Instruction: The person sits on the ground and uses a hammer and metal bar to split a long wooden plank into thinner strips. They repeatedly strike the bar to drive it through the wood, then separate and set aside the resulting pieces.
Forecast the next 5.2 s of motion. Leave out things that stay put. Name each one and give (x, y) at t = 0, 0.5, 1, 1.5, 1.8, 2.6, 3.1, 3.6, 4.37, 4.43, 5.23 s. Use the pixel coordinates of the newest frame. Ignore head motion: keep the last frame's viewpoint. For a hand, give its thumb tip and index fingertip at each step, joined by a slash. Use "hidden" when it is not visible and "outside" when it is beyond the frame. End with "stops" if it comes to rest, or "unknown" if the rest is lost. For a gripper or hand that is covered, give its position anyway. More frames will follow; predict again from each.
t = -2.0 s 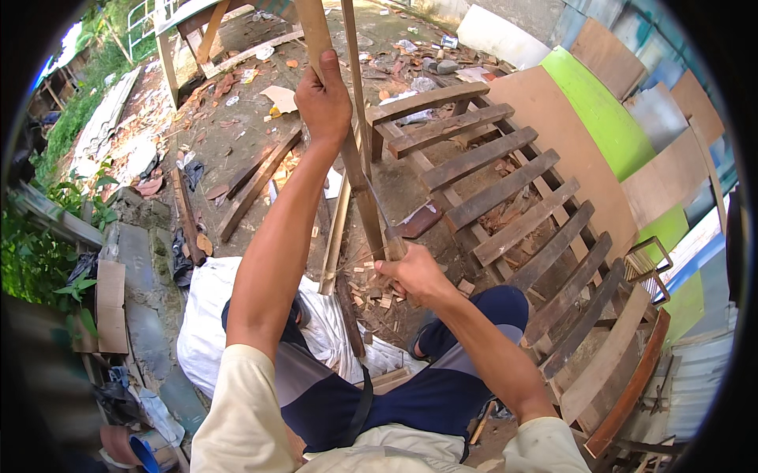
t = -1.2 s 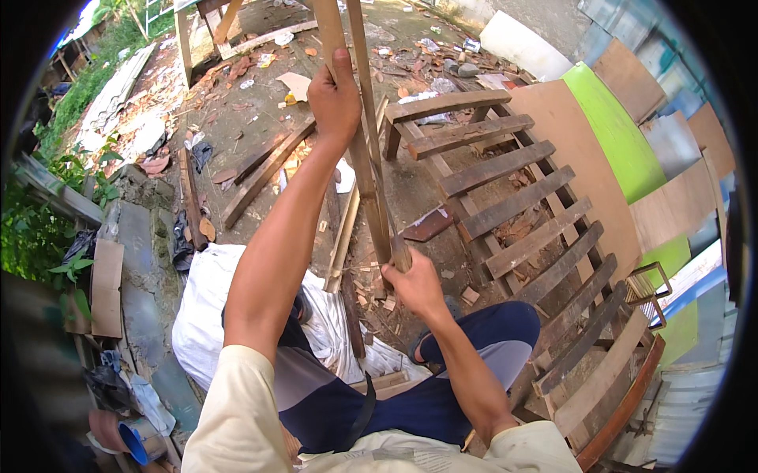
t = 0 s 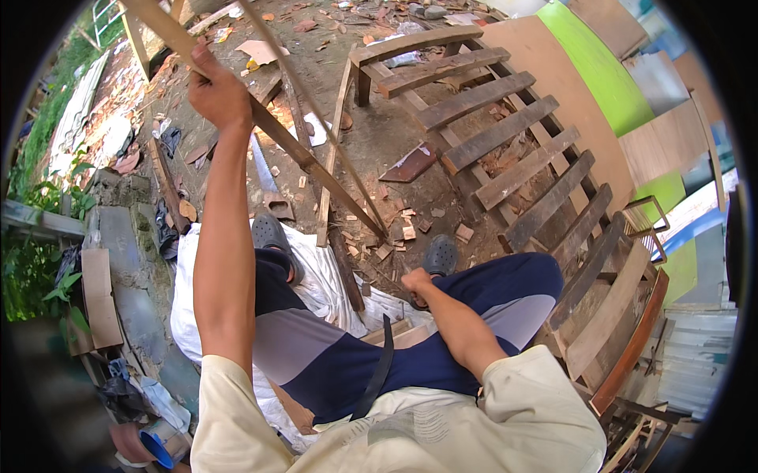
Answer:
machete with wooden handle: (399, 263) (385, 234) (396, 251) (392, 223) (398, 167) (402, 154) (370, 157) (360, 148) (405, 136) (420, 129) (434, 182)
wide split bamboo strip: (263, 118) (255, 143) (220, 145) (199, 152) (185, 170) (180, 186) (176, 190) (167, 197) (198, 152) (205, 143) (378, 185)
narrow split bamboo strip: (308, 101) (446, 121) (431, 144) (431, 145) (427, 167) (408, 154) (359, 158) (360, 166) stops
left hand: (200, 47)/(227, 68) (152, 62)/(179, 76) (86, 118)/(115, 112) (67, 169)/(91, 157) (75, 193)/(96, 180) (78, 221)/(93, 209) (75, 226)/(92, 216) (71, 243)/(87, 225) (55, 230)/(73, 206) (55, 226)/(75, 201) (220, 111)/(251, 105)
right hand: (401, 278)/(406, 285) (393, 264)/(400, 270) (397, 272)/(403, 275) (391, 244)/(399, 246) (402, 207)/(413, 210) (392, 209)/(409, 196) (376, 208)/(387, 192) (363, 194)/(370, 186) (416, 190)/(427, 177) (427, 189)/(440, 174) (464, 237)/(470, 215)

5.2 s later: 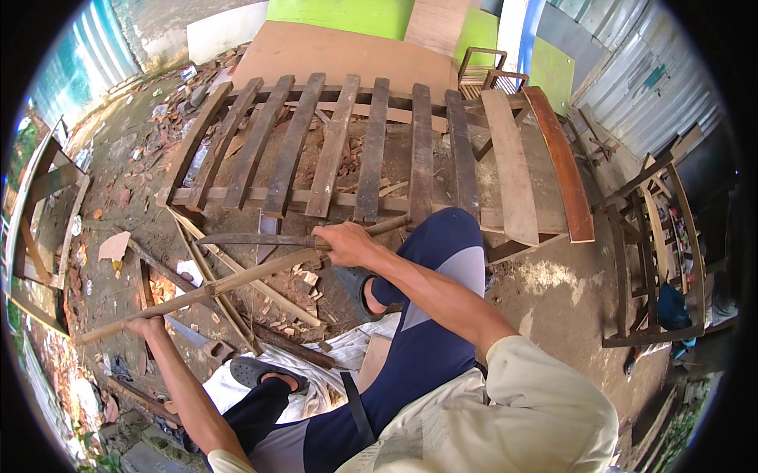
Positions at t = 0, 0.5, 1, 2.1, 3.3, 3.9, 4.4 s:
machete with wooden handle: (270, 240) (281, 222) (268, 198) (256, 178) (292, 184) (305, 153) (307, 142)
wide split bamboo strip: (243, 279) (222, 274) (194, 262) (164, 202) (241, 178) (252, 181) (245, 166)
hollow split bamboo strip: (213, 284) (213, 284) (203, 278) (162, 274) (195, 266) stops
left hand: (119, 325)/(133, 300) (224, 323)/(224, 338) (251, 329)/(249, 335) (217, 318)/(218, 333) (319, 318)/(316, 332) (314, 307)/(316, 316) (316, 302)/(318, 310)
right hand: (329, 253)/(317, 234) (312, 245)/(314, 225) (305, 232)/(309, 216) (277, 228)/(286, 221) (302, 230)/(307, 229) (306, 216)/(314, 212) (305, 206)/(313, 204)

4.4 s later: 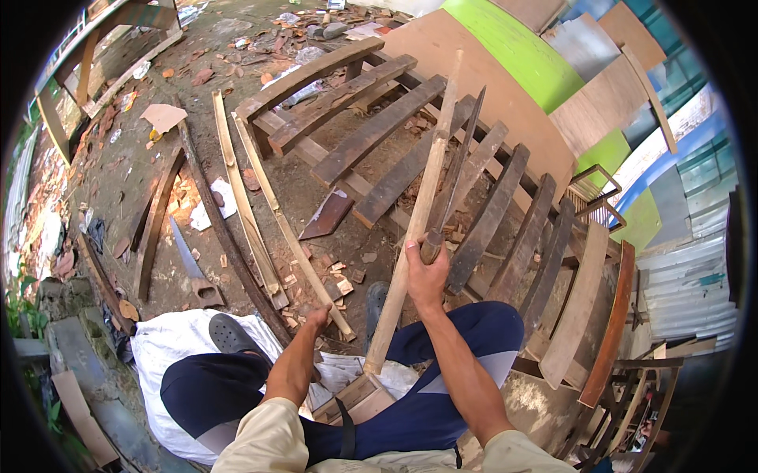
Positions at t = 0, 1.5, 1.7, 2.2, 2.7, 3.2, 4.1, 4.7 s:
machete with wooden handle: (456, 180) (476, 170) (428, 164) (259, 213) (248, 258) (266, 239) (284, 218) (243, 260)
wide split bamboo strip: (426, 195) (450, 227) (419, 240) (265, 244) (256, 296) stops
narrow split bamboo strip: (287, 231) (245, 213) (214, 190) (135, 253) (146, 274) (149, 269) (166, 274) (210, 267)
left hand: (332, 304)/(327, 310) (283, 284)/(281, 294) (248, 270)/(248, 277) (172, 286)/(182, 283) (188, 311)/(196, 301) (194, 311)/(200, 302) (203, 308)/(210, 297) (242, 281)/(246, 268)
right hand: (411, 242)/(418, 244) (425, 225)/(433, 218) (391, 227)/(403, 217) (299, 276)/(306, 262) (303, 295)/(302, 281) (310, 281)/(310, 265) (299, 272)/(308, 256) (261, 335)/(269, 317)

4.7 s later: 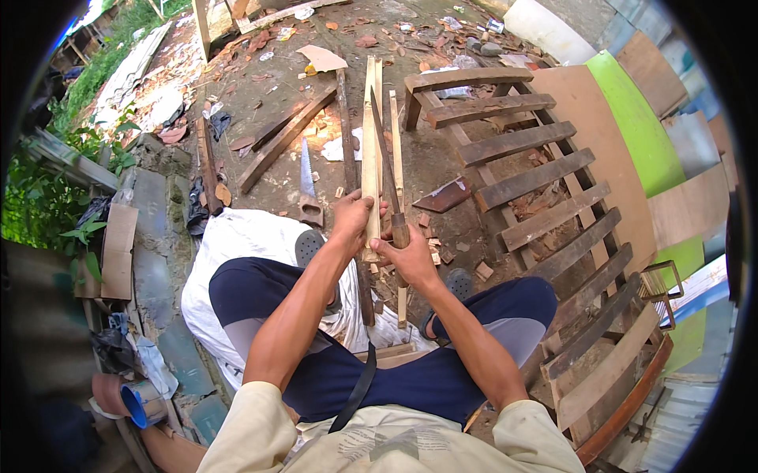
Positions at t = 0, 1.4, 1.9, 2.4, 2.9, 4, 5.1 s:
machete with wooden handle: (390, 177) (431, 165) (440, 175) (434, 183) (426, 170) (425, 182) (443, 206)
narrow split bamboo strip: (371, 163) (383, 160) (390, 160) (391, 155) (385, 157) (386, 161) (416, 164)
left hand: (370, 199)/(376, 193) (379, 160)/(375, 169) (387, 169)/(378, 181) (383, 168)/(379, 177) (381, 191)/(382, 194) (387, 195)/(385, 204) (411, 214)/(401, 222)
right hand: (373, 240)/(383, 233) (393, 220)/(405, 212) (398, 232)/(411, 220) (398, 226)/(408, 218) (390, 218)/(400, 211) (391, 232)/(402, 224) (414, 252)/(429, 239)

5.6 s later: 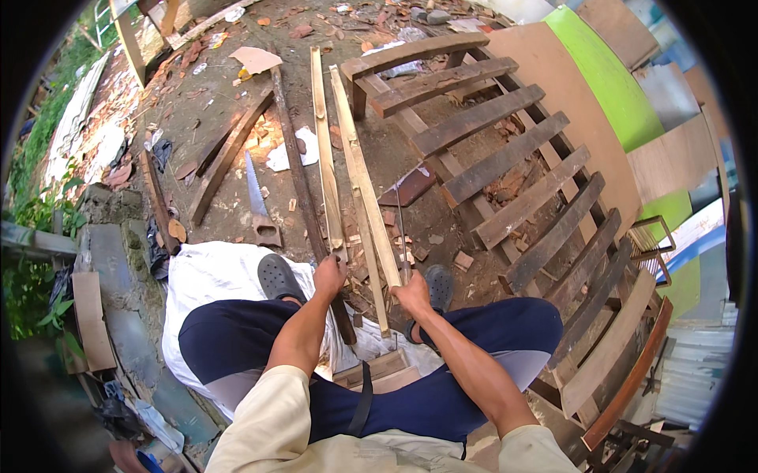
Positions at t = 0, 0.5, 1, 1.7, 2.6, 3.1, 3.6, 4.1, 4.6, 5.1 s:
machete with wooden handle: (403, 240) (412, 253) (405, 246) (400, 230) (379, 209) (354, 194) (383, 192) (414, 205) (432, 198) (403, 195)
wide split bamboo strip: (362, 225) (362, 225) (356, 233) (331, 208) (310, 157) (325, 172) (320, 160) (295, 167) (323, 166) (370, 127)
narrow split bamboo strip: (366, 187) (370, 190) (369, 188) (358, 176) (350, 187) stops
left hand: (344, 262)/(337, 262) (364, 253)/(351, 254) (382, 288)/(364, 288) (336, 252)/(347, 268) (299, 196)/(316, 200) (319, 194)/(330, 195) (318, 188)/(329, 195) (297, 181)/(306, 188) (328, 194)/(335, 205) (368, 186)/(381, 191)
right hand: (391, 289)/(406, 277) (398, 287)/(414, 286) (392, 278)/(402, 282) (374, 258)/(389, 266) (372, 258)/(384, 251) (345, 274)/(354, 263) (345, 251)/(360, 238) (395, 251)/(403, 242) (407, 231)/(404, 235) (366, 266)/(376, 257)

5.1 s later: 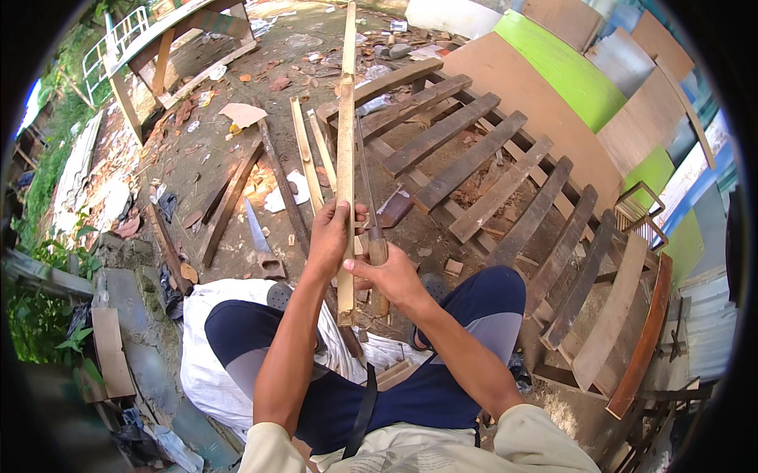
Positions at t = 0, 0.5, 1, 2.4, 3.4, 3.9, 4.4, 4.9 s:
machete with wooden handle: (370, 201) (360, 199) (357, 210) (464, 226) (443, 132) (361, 108) (339, 118) (346, 126)
wide split bamboo strip: (346, 160) (320, 193) (313, 198) (471, 138) (411, 151) (348, 185) (317, 194) (288, 166)
left hand: (344, 201)/(356, 205) (329, 214)/(343, 212) (330, 218)/(335, 220) (446, 214)/(429, 207) (374, 198)/(381, 211) (339, 193)/(340, 210) (319, 190)/(323, 201) (298, 170)/(304, 185)
right hand: (348, 261)/(357, 256) (346, 270)/(357, 257) (353, 269)/(362, 257) (431, 276)/(430, 270) (404, 190)/(415, 186) (352, 179)/(359, 165) (331, 181)/(342, 176) (328, 218)/(338, 198)

